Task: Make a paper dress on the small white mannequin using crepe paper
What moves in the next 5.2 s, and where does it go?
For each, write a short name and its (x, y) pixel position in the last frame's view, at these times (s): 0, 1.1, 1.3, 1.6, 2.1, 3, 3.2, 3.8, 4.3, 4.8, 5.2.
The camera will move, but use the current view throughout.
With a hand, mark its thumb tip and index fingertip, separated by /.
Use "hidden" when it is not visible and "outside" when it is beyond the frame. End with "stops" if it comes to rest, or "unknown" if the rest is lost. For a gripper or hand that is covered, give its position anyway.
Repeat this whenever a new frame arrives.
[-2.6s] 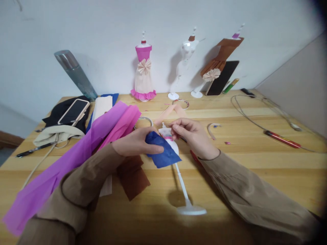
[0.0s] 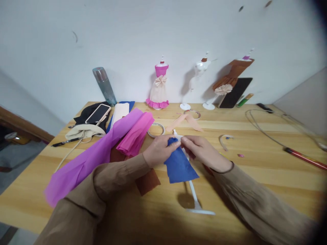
blue crepe paper piece: (179, 164) (173, 171) stops
small white mannequin with pink waistband: (191, 184) (183, 165) stops
folded pink crepe paper sheet: (136, 135) (140, 134) (140, 134) (164, 119) (174, 129) (176, 132) (175, 135) (175, 138) (166, 133) (163, 132) (162, 129)
red and yellow handled scissors: (226, 154) (226, 154) (226, 154) (226, 154) (226, 154) (226, 154) (226, 154) (212, 154) (204, 154) (210, 148) (204, 146)
left hand: (181, 142)/(178, 147) (140, 128)/(133, 132) (143, 131)/(135, 133) (163, 119)/(160, 120) (175, 119)/(181, 125) (187, 138)/(184, 127) (188, 140)/(185, 128) (188, 146)/(187, 139) (179, 134)/(176, 136) (176, 133)/(173, 133) (175, 132)/(172, 132)
right hand: (178, 137)/(182, 150) (179, 142)/(183, 148) (179, 137)/(184, 144) (180, 123)/(170, 122) (173, 125)/(175, 123) (173, 124)/(171, 125) (172, 125)/(168, 126) (172, 132)/(165, 131) (211, 158)/(203, 148) (210, 160)/(198, 141) (199, 159)/(187, 141)

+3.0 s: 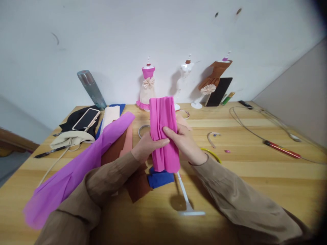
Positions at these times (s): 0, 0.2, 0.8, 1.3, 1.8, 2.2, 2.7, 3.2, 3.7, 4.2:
folded pink crepe paper sheet: (164, 135) (163, 138) (163, 141) (155, 136) (151, 136) (150, 133) (157, 139) (158, 140) stops
red and yellow handled scissors: (211, 154) (211, 154) (200, 153) (194, 153) (198, 148) (191, 147) (183, 149) stops
left hand: (174, 140)/(172, 129) (175, 143)/(173, 130) (176, 148)/(175, 141) (167, 137)/(165, 138) (165, 136)/(163, 135) (163, 135)/(161, 135) (169, 145)/(170, 145) (167, 144)/(169, 146) (169, 145)/(169, 147) (168, 145)/(170, 149)
right hand: (161, 126)/(160, 128) (160, 128)/(157, 129) (159, 136)/(154, 134) (201, 157)/(193, 147) (198, 160)/(188, 141) (188, 160)/(177, 143) (182, 163)/(169, 147) (183, 163)/(167, 145) (180, 162)/(165, 146) (178, 159)/(166, 149)

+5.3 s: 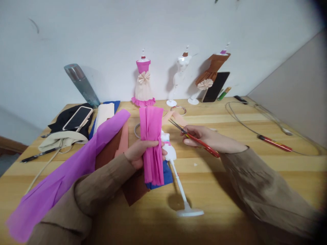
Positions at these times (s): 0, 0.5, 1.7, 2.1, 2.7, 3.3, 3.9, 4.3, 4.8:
small white mannequin with pink waistband: (172, 163) (172, 164) (178, 149) (181, 154) (190, 158) (198, 175) stops
folded pink crepe paper sheet: (152, 146) (154, 154) (158, 149) (159, 150) (157, 151) (162, 152) (163, 152) stops
red and yellow handled scissors: (192, 137) (173, 145) (194, 128) (206, 136) (191, 136) (194, 156) (191, 157) (190, 158) (189, 156)
left hand: (163, 144)/(164, 147) (164, 152)/(164, 150) (174, 149)/(168, 150) (178, 154)/(172, 157) (173, 149)/(171, 146) (178, 156)/(173, 156) (177, 156)/(175, 156) (177, 157)/(176, 159) (175, 157)/(177, 162)
right hand: (180, 144)/(183, 140) (165, 147)/(171, 143) (172, 133)/(184, 126) (177, 142)/(189, 132) (181, 138)/(185, 136) (187, 176)/(170, 153) (183, 177)/(172, 161) (184, 178)/(178, 168) (186, 177)/(180, 170)

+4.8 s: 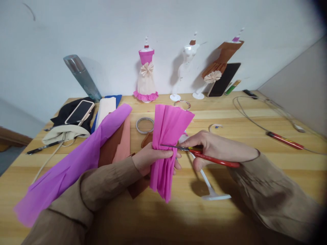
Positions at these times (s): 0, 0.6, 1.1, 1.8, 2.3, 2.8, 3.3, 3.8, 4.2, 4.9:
folded pink crepe paper sheet: (166, 150) (168, 145) (169, 145) (172, 148) (172, 151) (167, 169) (163, 169) (166, 175) stops
left hand: (178, 152)/(179, 157) (173, 145)/(176, 147) (174, 145)/(176, 147) (179, 149)/(179, 153) (179, 150)/(180, 153) (179, 149)/(179, 151) (180, 156)/(182, 153) (183, 162)/(181, 160) (184, 163)/(180, 161) (184, 160)/(184, 156)
right hand: (189, 173)/(182, 165) (190, 166)/(188, 157) (191, 166)/(190, 156) (189, 172)/(184, 162) (190, 174)/(181, 161) (185, 169)/(189, 159) (196, 172)/(194, 161) (200, 173)/(193, 164) (197, 170)/(188, 166) (189, 167)/(178, 167)

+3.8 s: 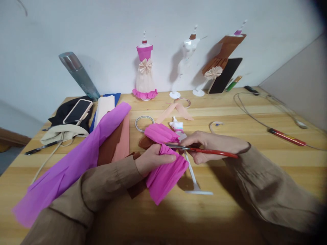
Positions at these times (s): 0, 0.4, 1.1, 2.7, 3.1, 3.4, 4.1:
blue crepe paper piece: hidden hidden hidden (162, 163) (162, 163) (162, 163) (148, 153)
folded pink crepe paper sheet: (166, 174) (166, 175) (164, 176) (117, 142) (117, 144) (103, 136) (103, 136)
short pleated pink crepe paper piece: (161, 133) (161, 133) (161, 133) (161, 133) (161, 133) (156, 145) (192, 130)
red and yellow handled scissors: (194, 149) (191, 149) (187, 149) (209, 134) (209, 139) (219, 139) (219, 139)
dark brown folded crepe paper: (137, 188) (137, 188) (137, 188) (137, 188) (137, 188) (138, 179) (126, 204)
left hand: (183, 161)/(181, 159) (184, 162)/(179, 160) (184, 159)/(184, 155) (128, 129)/(126, 128) (126, 137)/(123, 134) (136, 174)/(136, 163) (143, 162)/(145, 166)
right hand: (200, 172)/(193, 162) (197, 169)/(187, 165) (189, 166)/(178, 166) (207, 134)/(201, 129) (195, 127)/(201, 129) (159, 147)/(159, 128) (177, 125)/(178, 123)

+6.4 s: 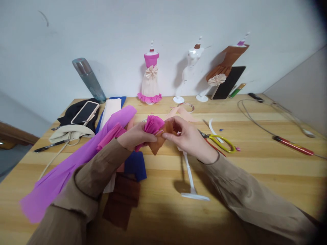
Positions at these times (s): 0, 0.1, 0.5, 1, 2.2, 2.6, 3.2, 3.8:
short pleated pink crepe paper piece: (152, 128) (151, 128) (149, 126) (152, 127) hidden (150, 142) (154, 132) (168, 124)
light brown crepe paper scrap: (161, 138) (163, 136) (167, 133) (164, 139) hidden (152, 160) stops
thin pink tape strip: hidden hidden (161, 131) (165, 133) (158, 149) (182, 132) (181, 133) (182, 134)
right hand: (162, 134)/(164, 129) (167, 130)/(169, 131) (175, 125)/(179, 128) (169, 133)/(171, 138) (171, 148)/(172, 157) (189, 130)/(196, 135) (184, 133)/(190, 137) (184, 133)/(188, 135)

